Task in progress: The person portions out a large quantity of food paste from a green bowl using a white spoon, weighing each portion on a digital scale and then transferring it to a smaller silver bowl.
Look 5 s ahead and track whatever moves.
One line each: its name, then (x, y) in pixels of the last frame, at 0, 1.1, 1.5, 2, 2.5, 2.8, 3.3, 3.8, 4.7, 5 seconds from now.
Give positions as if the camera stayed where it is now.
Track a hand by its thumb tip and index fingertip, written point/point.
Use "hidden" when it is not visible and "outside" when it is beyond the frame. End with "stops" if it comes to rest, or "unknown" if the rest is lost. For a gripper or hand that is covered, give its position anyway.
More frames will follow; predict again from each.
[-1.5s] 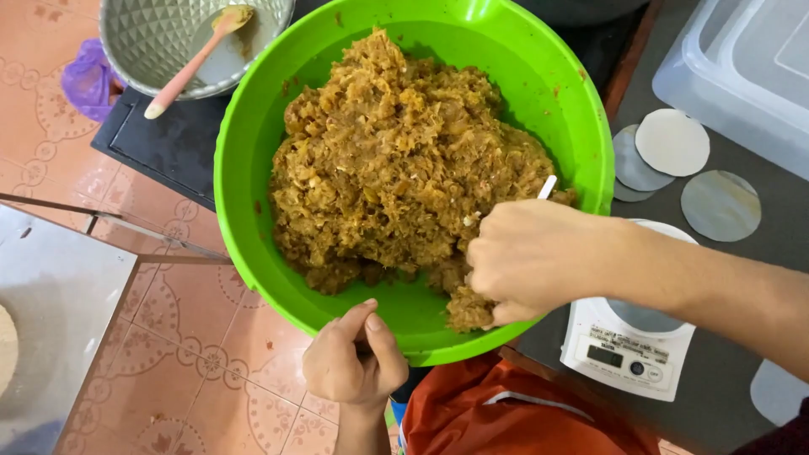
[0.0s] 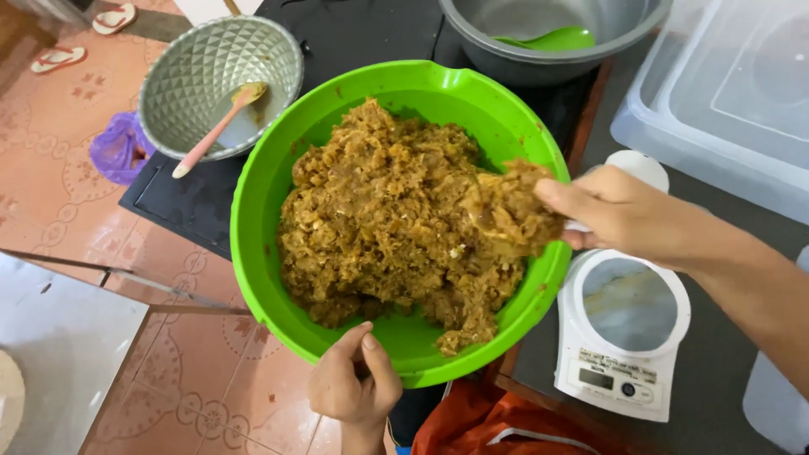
white plastic spoon: (571, 225) (658, 286) (747, 305) (797, 324) (793, 321) (797, 311) (696, 275) (689, 278) (675, 301) (704, 302)
left hand: (367, 336)/(370, 325) (341, 319)/(340, 316) (341, 321)/(343, 318) (336, 319)/(340, 316) (336, 328)/(340, 327) (337, 329)/(330, 325) (330, 324)/(326, 321) (533, 410)/(556, 427) (592, 351)/(602, 338) (592, 349)/(604, 335)
right hand: (538, 189)/(585, 237) (683, 311)/(672, 282) (761, 325)/(731, 300) (804, 346)/(783, 323) (802, 345)/(784, 341) (805, 334)/(786, 319) (736, 294)/(688, 260) (720, 291)/(693, 269) (645, 321)/(674, 298) (660, 311)/(678, 305)

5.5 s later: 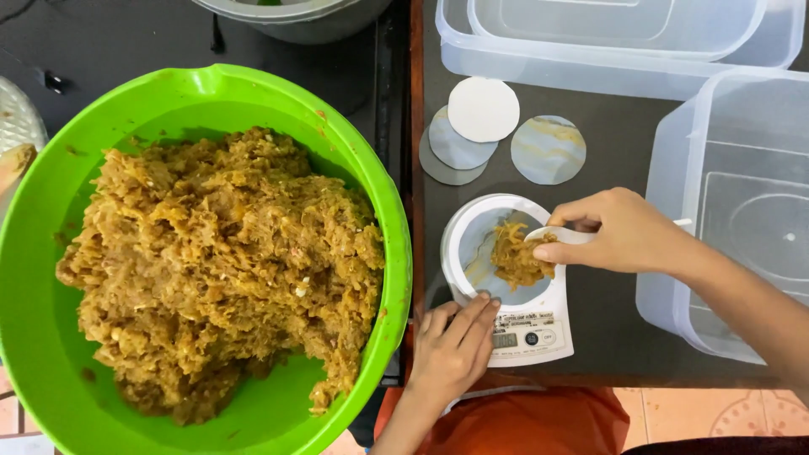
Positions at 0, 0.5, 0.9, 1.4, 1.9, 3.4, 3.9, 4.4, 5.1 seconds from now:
white plastic spoon: (571, 236) (577, 232) (593, 224) (422, 226) (255, 262) (369, 239) (434, 176) (696, 208) (555, 219)
left hand: (490, 323)/(496, 304) (490, 324)/(496, 305) (461, 355)/(468, 341) (370, 378)/(374, 369) (370, 379)/(375, 369) unknown
right hand: (539, 252)/(554, 257) (546, 246)/(562, 255) (559, 234)/(560, 248) (389, 280)/(406, 249) (301, 253)/(278, 259) (416, 236)/(371, 229) (496, 187)/(453, 167) (734, 219)/(723, 204) (573, 218)/(546, 201)

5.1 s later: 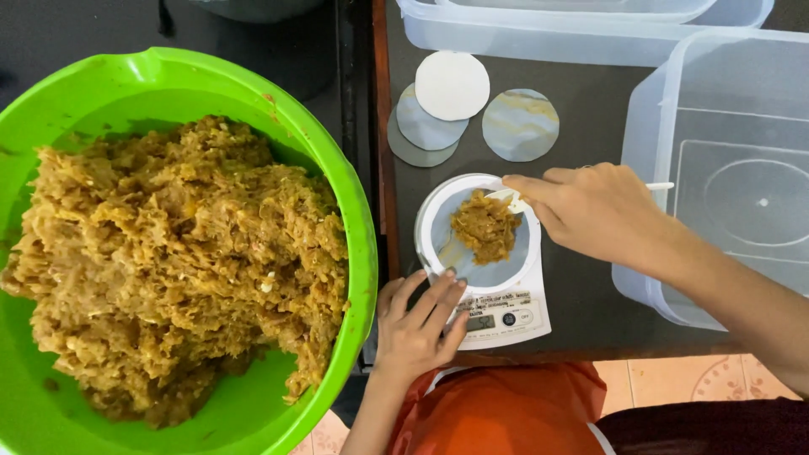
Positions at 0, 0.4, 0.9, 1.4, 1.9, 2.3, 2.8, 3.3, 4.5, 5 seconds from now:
white plastic spoon: (516, 197) (511, 203) (514, 202) (513, 201) (529, 210) (527, 205) (522, 205) (525, 206) (377, 85) (478, 193)
left hand: (464, 310)/(462, 285) (465, 303)/(463, 282) (463, 303)/(462, 282) (459, 302)/(456, 277) (459, 302)/(458, 276) (459, 303)/(457, 277) (457, 301)/(455, 277) (457, 299)/(455, 277) (393, 334)/(391, 315) (371, 343)/(364, 325)
right hand: (533, 195)/(507, 179) (479, 238)/(517, 204) (485, 221)/(522, 225) (505, 239)/(489, 187) (499, 237)/(502, 205) (492, 227)/(510, 197) (487, 222)/(526, 223) (493, 220)/(522, 229) (348, 104)/(351, 30) (442, 220)/(441, 171)

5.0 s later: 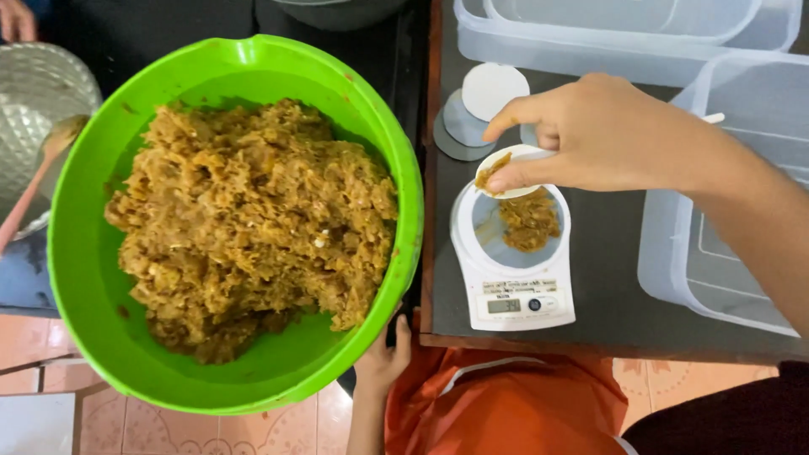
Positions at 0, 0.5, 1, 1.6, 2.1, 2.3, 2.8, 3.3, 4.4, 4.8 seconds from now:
white plastic spoon: (525, 164) (444, 38) (464, 61) (550, 82) (569, 104) (566, 106) (357, 201) (350, 224) (611, 168) (565, 169)
left hand: (402, 318)/(397, 301) (400, 315)/(393, 301) (408, 315)/(398, 316) (403, 321)/(396, 313) (398, 321)/(391, 306) (398, 320)/(393, 307) (406, 313)/(401, 315) (408, 306)/(395, 300) (403, 316)/(395, 301) (479, 281)/(480, 264)
right hand: (492, 183)/(491, 147) (413, 34)/(455, 30) (438, 70)/(444, 16) (519, 92)/(526, 58) (538, 109)/(549, 84) (536, 114)/(546, 87) (379, 189)/(349, 186) (333, 224)/(333, 202) (629, 175)/(605, 153) (594, 170)/(557, 147)

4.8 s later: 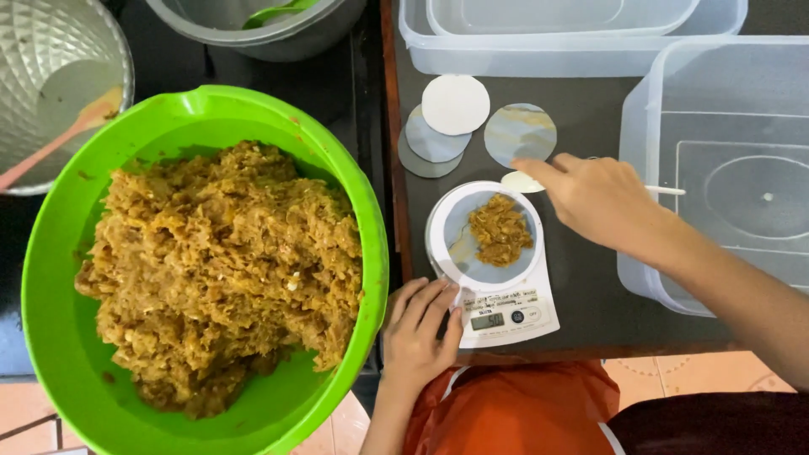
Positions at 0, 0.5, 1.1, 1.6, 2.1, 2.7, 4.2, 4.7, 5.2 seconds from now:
white plastic spoon: (531, 183) (512, 198) (519, 205) (522, 197) (507, 200) (326, 213) (570, 243) (573, 254) (573, 254)
left hand: (455, 310)/(454, 292) (475, 297)/(472, 279) (474, 299)/(471, 283) (475, 298)/(471, 279) (470, 294)/(469, 274) (403, 347)/(400, 336) (377, 342)/(378, 332) (377, 335)/(374, 329) (385, 334)/(365, 318)
right hand: (558, 182)/(520, 162) (491, 224)/(505, 192) (509, 235)/(505, 193) (505, 220)/(508, 195) (495, 223)/(481, 208) (328, 245)/(283, 207) (585, 266)/(588, 243) (592, 322)/(575, 320) (598, 315)/(578, 309)

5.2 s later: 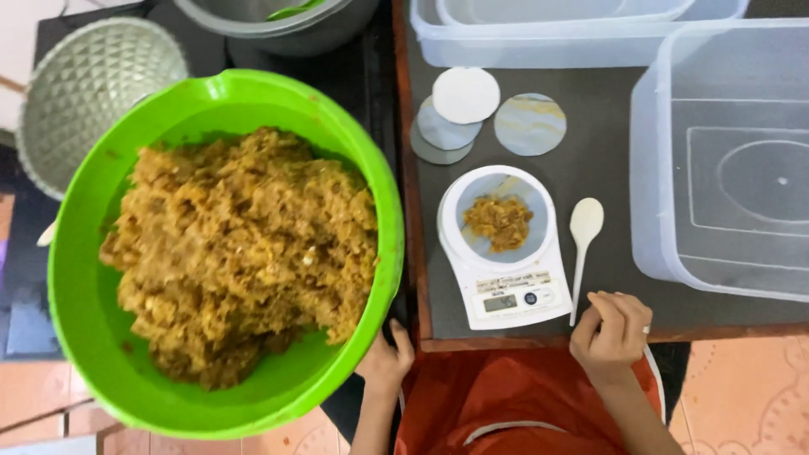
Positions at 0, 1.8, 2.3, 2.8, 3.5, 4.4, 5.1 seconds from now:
pink-handled spatula: (47, 235) (47, 235) (47, 235) (89, 129) outside (44, 235) (21, 206)
left hand: (395, 322)/(375, 305) outside outside (129, 208)/(151, 231) outside (80, 276)/(102, 298) (119, 222)/(137, 252)
right hand: (612, 303)/(592, 297) (429, 315)/(419, 301) (390, 314)/(403, 294) (391, 274)/(427, 284) (400, 273)/(438, 285) (395, 263)/(421, 269) outside/(302, 1)

